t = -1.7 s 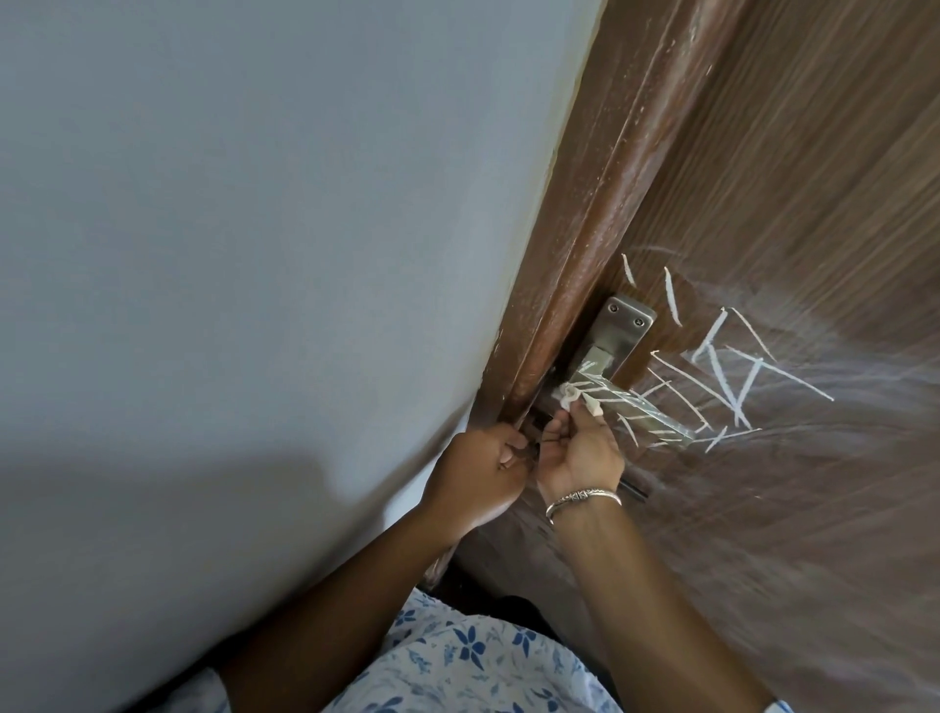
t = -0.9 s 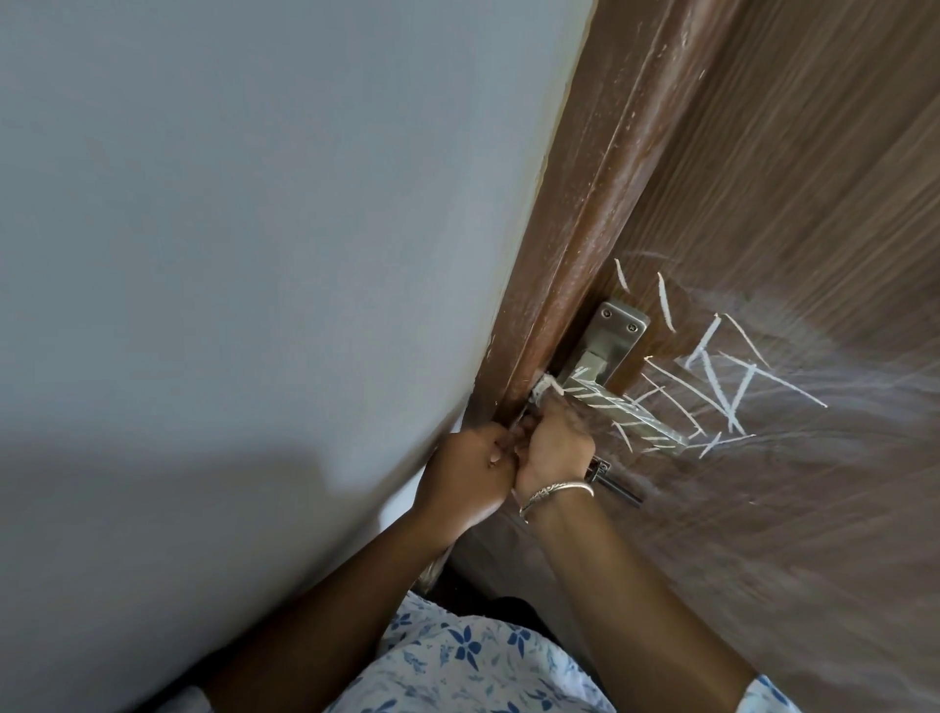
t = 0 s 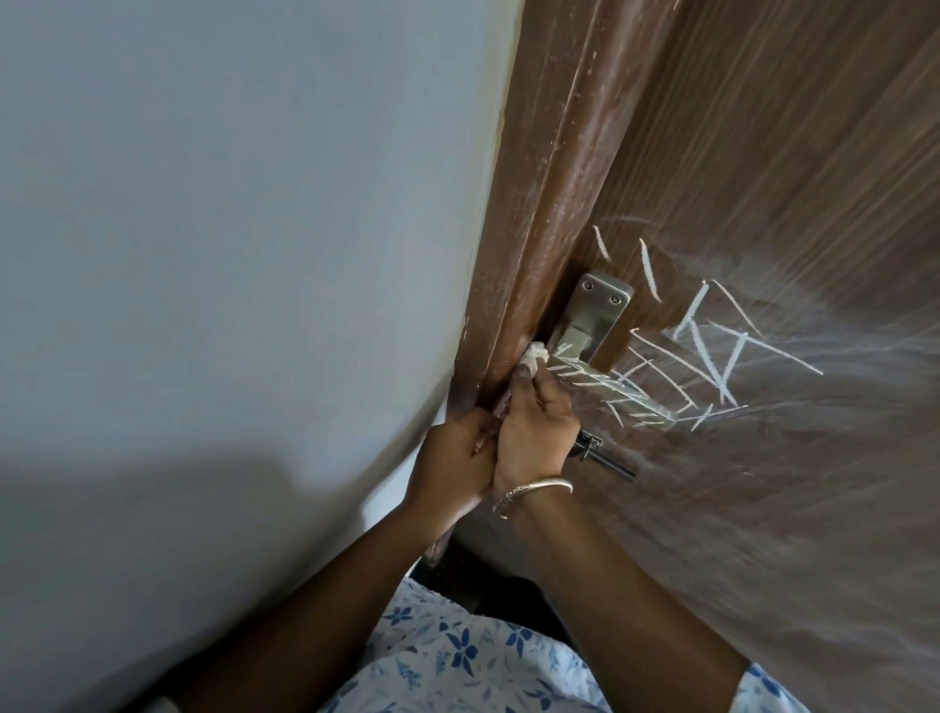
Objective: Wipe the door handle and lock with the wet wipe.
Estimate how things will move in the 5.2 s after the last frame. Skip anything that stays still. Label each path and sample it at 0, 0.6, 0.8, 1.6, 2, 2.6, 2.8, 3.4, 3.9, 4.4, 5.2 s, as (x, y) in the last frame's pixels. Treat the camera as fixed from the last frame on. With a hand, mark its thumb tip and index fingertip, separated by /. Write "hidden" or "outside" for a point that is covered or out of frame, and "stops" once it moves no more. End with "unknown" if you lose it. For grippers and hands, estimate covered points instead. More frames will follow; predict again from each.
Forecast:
white wet wipe: (533, 356) (534, 357) (533, 355) (551, 379) (552, 388) (627, 349) (624, 326) (551, 358) (570, 362) (566, 350) (562, 331)
left hand: (498, 433)/(511, 443) (496, 441)/(507, 447) (501, 446)/(512, 452) (519, 449)/(525, 444) (521, 452)/(527, 448) (540, 411)/(543, 382) (532, 408)/(546, 378) (526, 405)/(542, 382) (514, 408)/(528, 390) (540, 404)/(561, 347) (597, 396)/(577, 310)
right hand: (521, 367)/(512, 360) (525, 376)/(508, 372) (524, 375)/(510, 367) (567, 393)/(577, 390) (565, 394)/(589, 398) (612, 360)/(629, 323) (630, 328)/(622, 306) (564, 361)/(541, 356) (587, 375)/(553, 356) (581, 347)/(559, 329) (635, 373)/(663, 322)

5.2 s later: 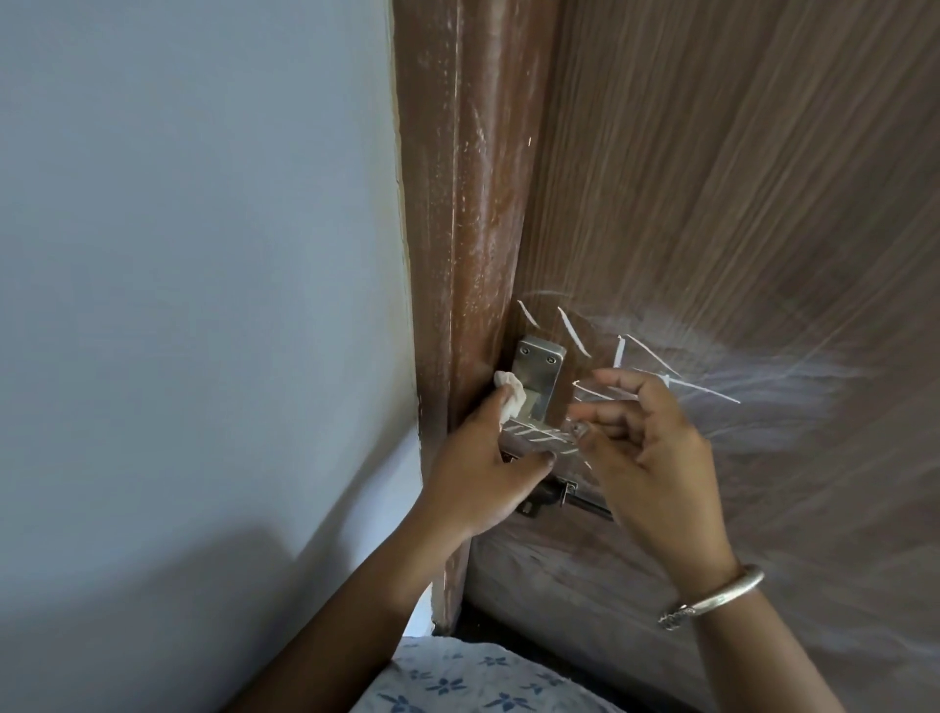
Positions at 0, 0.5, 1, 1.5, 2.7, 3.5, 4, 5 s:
white wet wipe: (510, 394) (503, 404) (501, 414) (517, 423) (598, 420) (529, 410) (510, 410) (541, 438)
left hand: (550, 450)/(521, 371) (541, 468)/(523, 389) (525, 474)/(519, 397) (515, 436)/(526, 413) (514, 438)/(505, 396) (514, 463)/(509, 382) (511, 465)/(502, 384) (513, 469)/(515, 392)
right hand: (574, 427)/(589, 378) (569, 418)/(576, 378) (563, 427)/(570, 392) (559, 426)/(554, 365) (609, 419)/(586, 411) (556, 435)/(530, 425) (533, 451)/(523, 440) (592, 458)/(549, 443)

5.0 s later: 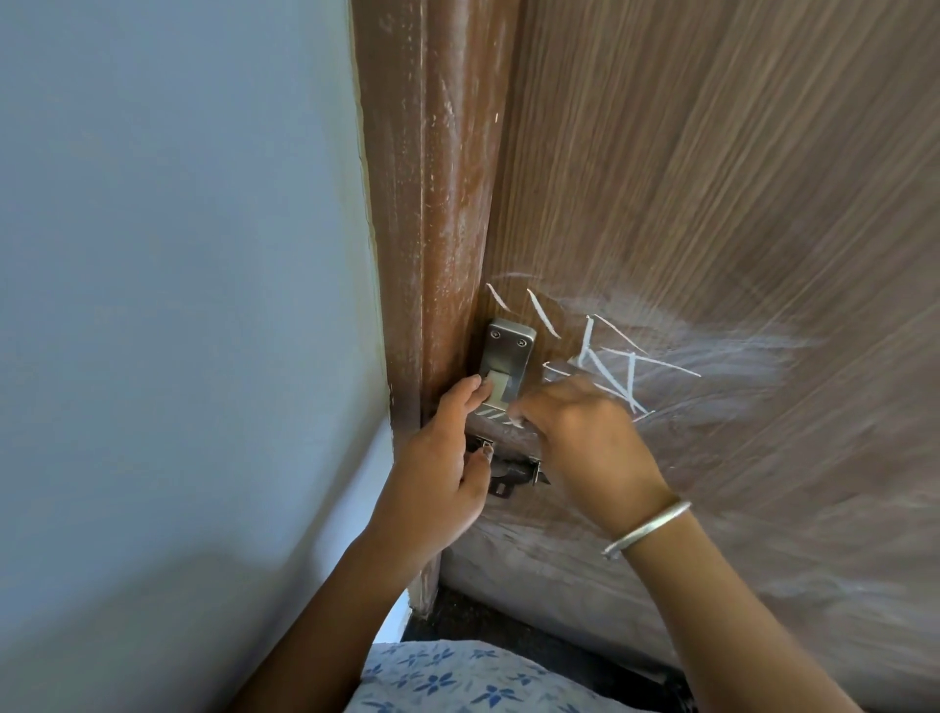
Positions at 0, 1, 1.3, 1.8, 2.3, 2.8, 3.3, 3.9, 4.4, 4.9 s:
white wet wipe: (514, 419) (629, 447) (604, 459) (588, 468) (502, 446) (478, 437) (493, 425) (491, 426) (489, 428) (507, 447)
left hand: (488, 451)/(487, 375) (490, 454)/(489, 376) (489, 453)/(488, 378) (485, 452)/(489, 378) (456, 455)/(482, 382) (456, 446)/(479, 378) (450, 456)/(481, 381) (455, 452)/(483, 380) stops
right hand: (564, 436)/(522, 424) (632, 443)/(619, 431) (602, 443)/(604, 434) (590, 461)/(587, 438) (501, 439)/(506, 430) (477, 427)/(470, 413) (486, 416)/(483, 396) (484, 410)/(478, 394) (479, 415)/(476, 395) (497, 427)/(494, 409)

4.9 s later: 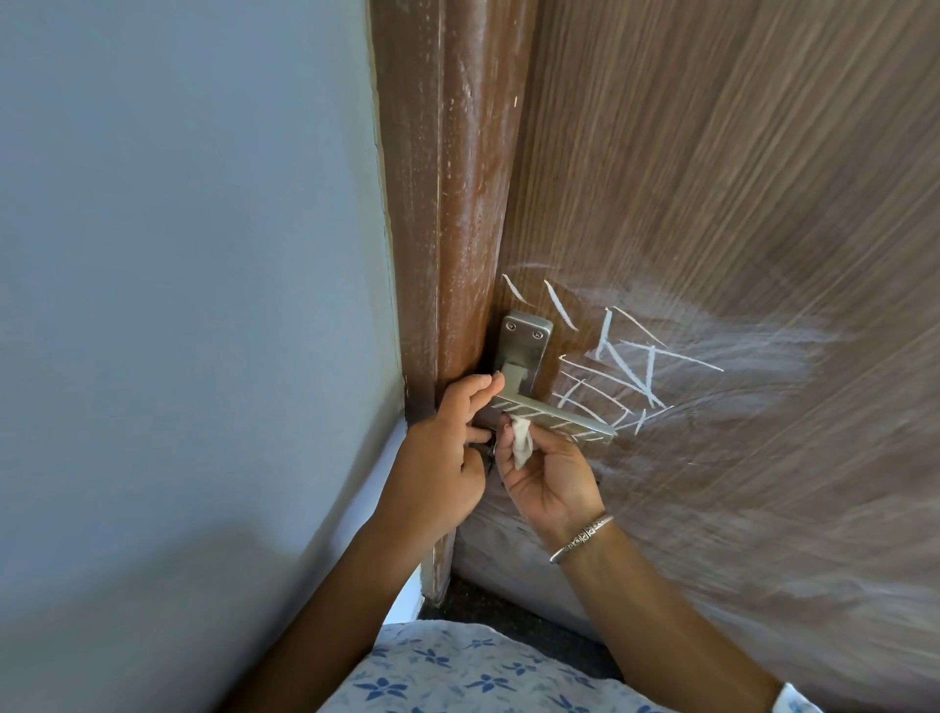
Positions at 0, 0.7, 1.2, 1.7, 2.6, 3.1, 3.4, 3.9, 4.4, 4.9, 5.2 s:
white wet wipe: (521, 441) (528, 388) (519, 417) (513, 441) (489, 435) (494, 426) (501, 410) (510, 409) (485, 413) (512, 415) (532, 430)
right hand: (512, 421)/(509, 403) (510, 413)/(519, 394) (526, 381)/(512, 391) (496, 425)/(494, 418) (506, 416)/(508, 445) (522, 402)/(517, 428) (515, 401)/(516, 429) (528, 397)/(525, 423) (505, 393)/(500, 424) (531, 401)/(527, 428) (546, 412)/(546, 435)

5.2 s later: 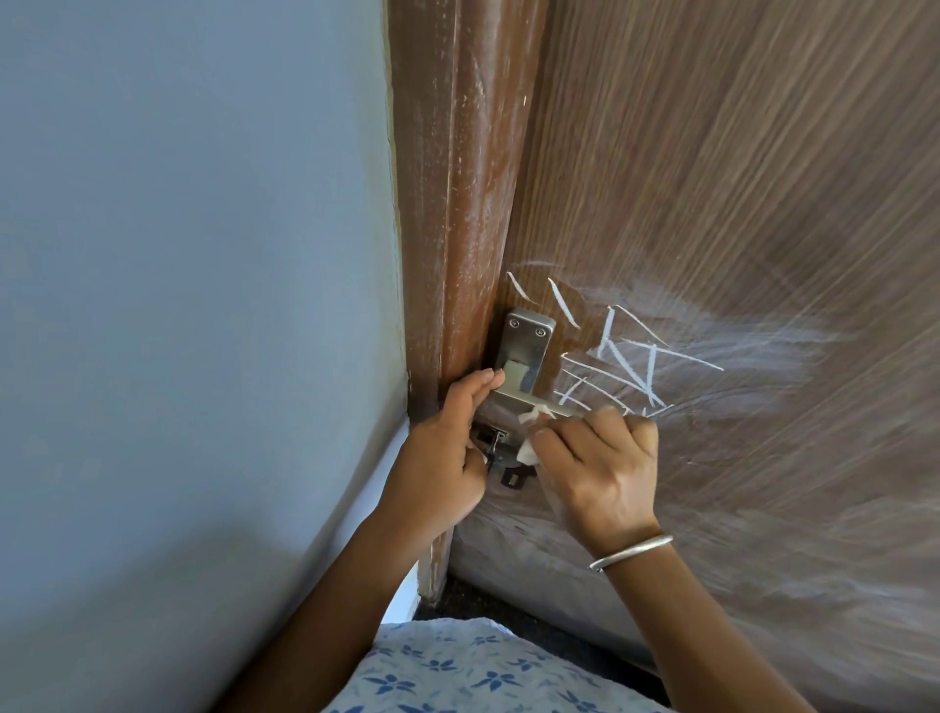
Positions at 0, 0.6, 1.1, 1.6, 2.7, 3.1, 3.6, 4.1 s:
white wet wipe: (533, 429) (543, 431) (551, 443) (557, 448) (619, 450) (546, 428) (634, 433) (659, 428)
right hand: (548, 412)/(547, 434) (560, 413)/(552, 429) (558, 424)/(559, 427) (565, 429)/(563, 433) (612, 437)/(612, 423) (562, 416)/(551, 404) (612, 420)/(609, 416) (635, 421)/(647, 409)

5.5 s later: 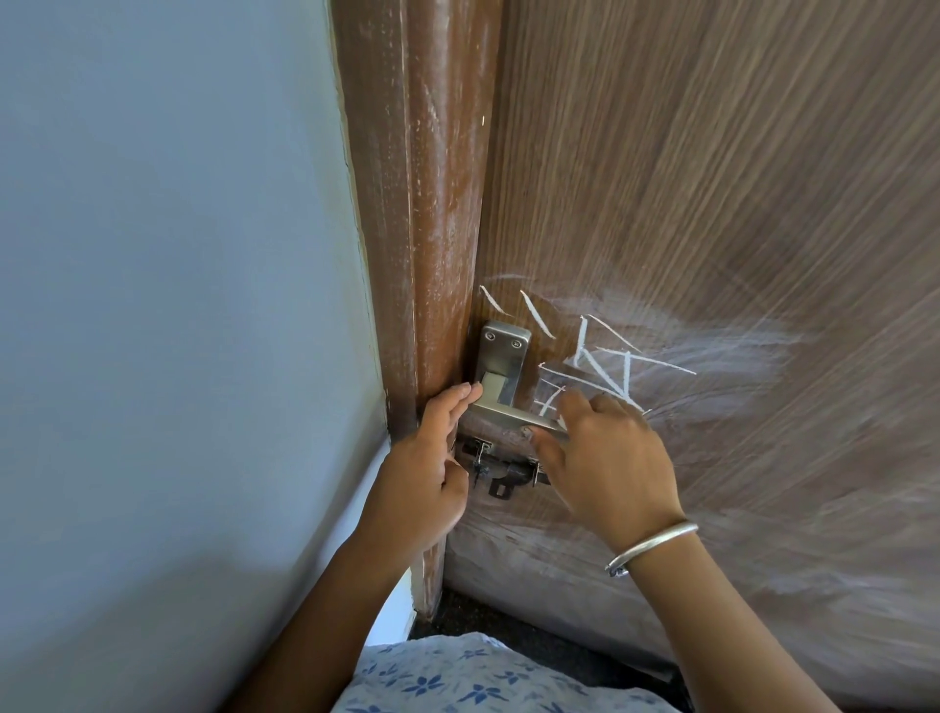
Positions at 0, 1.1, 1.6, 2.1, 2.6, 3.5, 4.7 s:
white wet wipe: hidden hidden (503, 399) (497, 400) (500, 399) (505, 398) (579, 399)
right hand: (529, 427)/(559, 410) (545, 427)/(549, 407) (510, 415)/(507, 379) (508, 418)/(503, 390) (530, 432)/(561, 420) (505, 413)/(498, 376) (612, 422)/(577, 385)

